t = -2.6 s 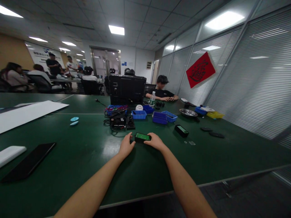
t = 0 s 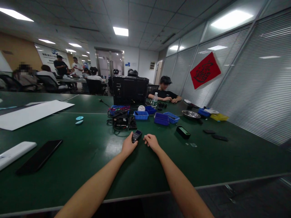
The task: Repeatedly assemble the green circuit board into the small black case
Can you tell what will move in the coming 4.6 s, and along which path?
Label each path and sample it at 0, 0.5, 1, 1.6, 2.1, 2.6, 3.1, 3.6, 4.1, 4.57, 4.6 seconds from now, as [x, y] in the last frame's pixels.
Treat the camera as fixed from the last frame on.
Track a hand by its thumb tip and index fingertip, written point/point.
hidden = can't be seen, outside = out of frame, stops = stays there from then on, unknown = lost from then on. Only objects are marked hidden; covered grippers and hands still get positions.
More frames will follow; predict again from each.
small black case: [136, 136] [123, 139] [88, 135] [78, 136] [114, 138] [142, 138] [147, 134] [166, 125] [141, 140] [142, 144] [142, 144]
left hand: [136, 141]/[133, 131] [124, 144]/[119, 135] [90, 139]/[82, 134] [81, 138]/[73, 137] [114, 140]/[110, 135] [139, 141]/[139, 136] [136, 146]/[140, 139] [136, 145]/[139, 140] [138, 142]/[135, 132] [140, 146]/[136, 134] [140, 147]/[136, 134]
right hand: [145, 136]/[144, 140] [147, 137]/[146, 140] [147, 137]/[146, 140] [146, 137]/[146, 140] [145, 139]/[144, 141] [147, 135]/[145, 137] [147, 138]/[150, 131] [163, 129]/[169, 125] [146, 136]/[142, 142] [160, 129]/[158, 134] [162, 129]/[160, 134]

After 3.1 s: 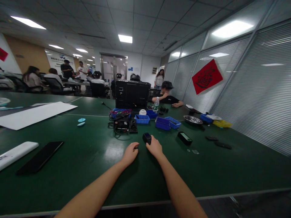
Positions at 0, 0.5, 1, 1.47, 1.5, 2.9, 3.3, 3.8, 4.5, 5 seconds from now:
small black case: [147, 139] [167, 130] [141, 144] [142, 149] stops
green circuit board: hidden [161, 137] [161, 137] [160, 136] [160, 137] [149, 142] [151, 142] [147, 137] [143, 143] [143, 145]
left hand: [136, 150]/[140, 144] [136, 150]/[140, 144] [138, 146]/[136, 136] [140, 151]/[137, 138] stops
right hand: [147, 143]/[151, 135] [164, 134]/[170, 130] [147, 140]/[142, 146] [161, 134]/[159, 139] [163, 133]/[161, 138] [152, 142]/[153, 137] [153, 147]/[153, 140] [151, 141]/[149, 135] [147, 147]/[145, 141] [146, 149]/[144, 142]

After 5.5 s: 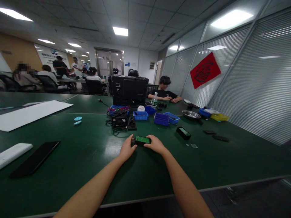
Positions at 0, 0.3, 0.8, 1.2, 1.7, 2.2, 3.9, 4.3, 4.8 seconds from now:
small black case: [142, 142] [149, 136] [142, 137] [145, 137] [147, 135] [142, 138] [81, 138] [76, 135] [87, 136]
green circuit board: [142, 139] [149, 134] hidden hidden hidden hidden hidden hidden hidden
left hand: [135, 146]/[133, 135] [136, 145]/[134, 135] [136, 145]/[134, 135] [136, 145]/[134, 135] [136, 145]/[134, 135] [138, 144]/[134, 134] [85, 141]/[77, 134] [81, 137]/[73, 134] [90, 139]/[82, 132]
right hand: [145, 145]/[146, 138] [151, 134]/[154, 137] [143, 142]/[144, 135] [147, 140]/[149, 135] [144, 139]/[147, 135] [145, 137]/[142, 133] [157, 139]/[153, 139] stops

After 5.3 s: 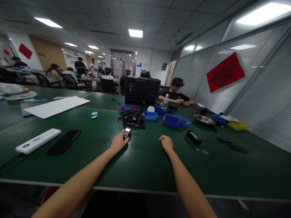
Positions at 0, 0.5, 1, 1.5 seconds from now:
small black case: [127, 134] [145, 138] [153, 141] [156, 135]
left hand: [128, 138]/[124, 129] [149, 144]/[144, 131] [153, 150]/[151, 136] [151, 149]/[149, 136]
right hand: [164, 140]/[159, 140] [163, 140]/[158, 140] [157, 136]/[155, 135] [156, 138]/[161, 134]

